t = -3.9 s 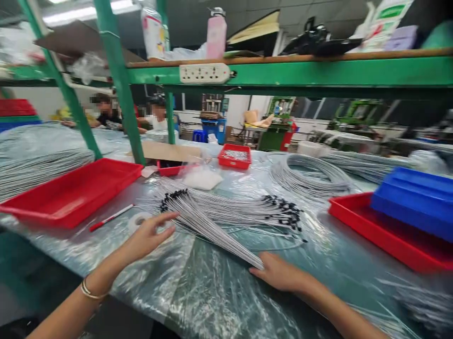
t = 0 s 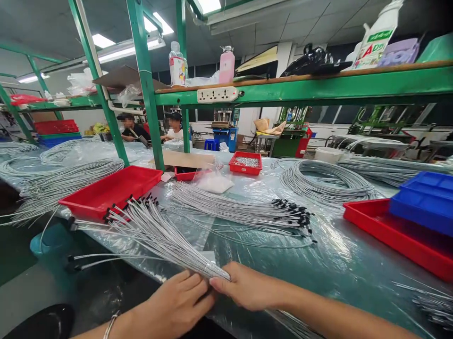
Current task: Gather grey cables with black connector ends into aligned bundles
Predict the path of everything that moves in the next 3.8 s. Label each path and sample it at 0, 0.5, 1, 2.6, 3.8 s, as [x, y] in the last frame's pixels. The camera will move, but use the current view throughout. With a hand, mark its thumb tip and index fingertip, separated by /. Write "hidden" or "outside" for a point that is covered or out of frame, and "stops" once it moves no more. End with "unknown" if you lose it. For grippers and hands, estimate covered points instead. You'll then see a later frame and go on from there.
film-wrapped bundle of grey cables: [202, 265] [205, 248] [209, 233] [223, 246] [190, 254]
roll of clear wrapping film: [204, 268] [205, 294] [203, 291] [236, 285] [230, 322]
left hand: [201, 300]/[214, 291] [197, 320]/[202, 281] [204, 292]/[222, 282] [212, 285]/[231, 278] outside/[232, 284]

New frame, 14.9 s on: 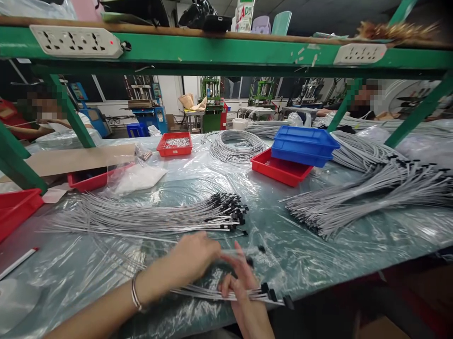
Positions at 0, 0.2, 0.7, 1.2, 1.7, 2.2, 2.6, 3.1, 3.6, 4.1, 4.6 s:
loose bunch of grey cables with black ends: [205, 293] [208, 286] [203, 294] [202, 294] [207, 284] [199, 293] [206, 293] [205, 297] [202, 300] [205, 297] [201, 302]
left hand: [215, 253]/[213, 258] [225, 257]/[218, 257] [219, 238]/[218, 241] [213, 225]/[209, 225] [236, 269]/[234, 274] [216, 228]/[213, 230] [237, 273]/[232, 288] [221, 232]/[220, 231] [225, 247]/[221, 248] [223, 237]/[218, 236] [224, 231]/[220, 231]
right hand: [237, 274]/[237, 246] [252, 265]/[232, 254] [242, 269]/[232, 265] [251, 268]/[235, 277] [251, 264]/[236, 249] [248, 266]/[239, 284] [249, 270]/[238, 253] [256, 275]/[244, 295] [242, 274]/[240, 253] [255, 277]/[237, 291] [254, 279]/[238, 294]

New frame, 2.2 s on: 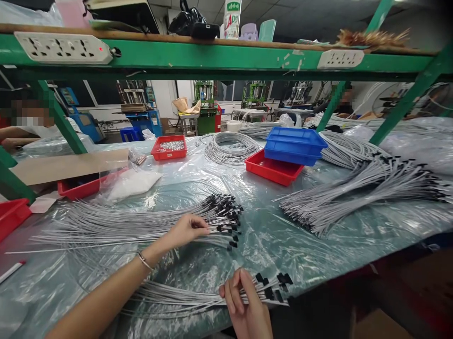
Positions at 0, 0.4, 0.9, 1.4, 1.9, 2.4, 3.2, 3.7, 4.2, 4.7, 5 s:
loose bunch of grey cables with black ends: [195, 299] [202, 298] [201, 302] [198, 306] [201, 302] [196, 307] [198, 302] [198, 313] [198, 294] [196, 298] [203, 296]
left hand: [211, 231]/[208, 233] [232, 276]/[228, 291] [217, 235]/[216, 234] [220, 250]/[217, 252] [219, 240]/[214, 239] [220, 234]/[215, 234] [230, 287]/[233, 283] [217, 241]/[214, 238] [230, 280]/[228, 279] [216, 231]/[213, 233] [239, 266]/[233, 272]
right hand: [243, 268]/[235, 287] [244, 272]/[233, 256] [251, 276]/[240, 298] [237, 277]/[235, 255] [251, 278]/[233, 294] [249, 281]/[234, 297] [246, 279]/[234, 259] [252, 295]/[230, 309] [243, 266]/[229, 252] [250, 267]/[239, 286] [246, 271]/[237, 254]

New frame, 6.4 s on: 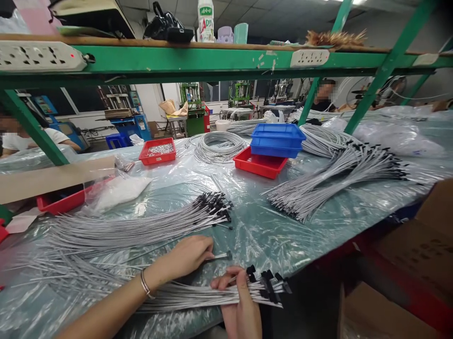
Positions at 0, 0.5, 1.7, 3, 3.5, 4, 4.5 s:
left hand: [214, 259]/[209, 256] [202, 230]/[199, 229] [203, 220]/[199, 225] [208, 233]/[206, 235] [209, 237]/[206, 235] [207, 229]/[204, 233] [213, 252]/[211, 242]
right hand: [244, 269]/[228, 273] [241, 270]/[224, 269] [236, 257]/[224, 267] [239, 267]/[232, 285] [242, 265]/[232, 277] [239, 262]/[231, 280] [242, 270]/[231, 280]

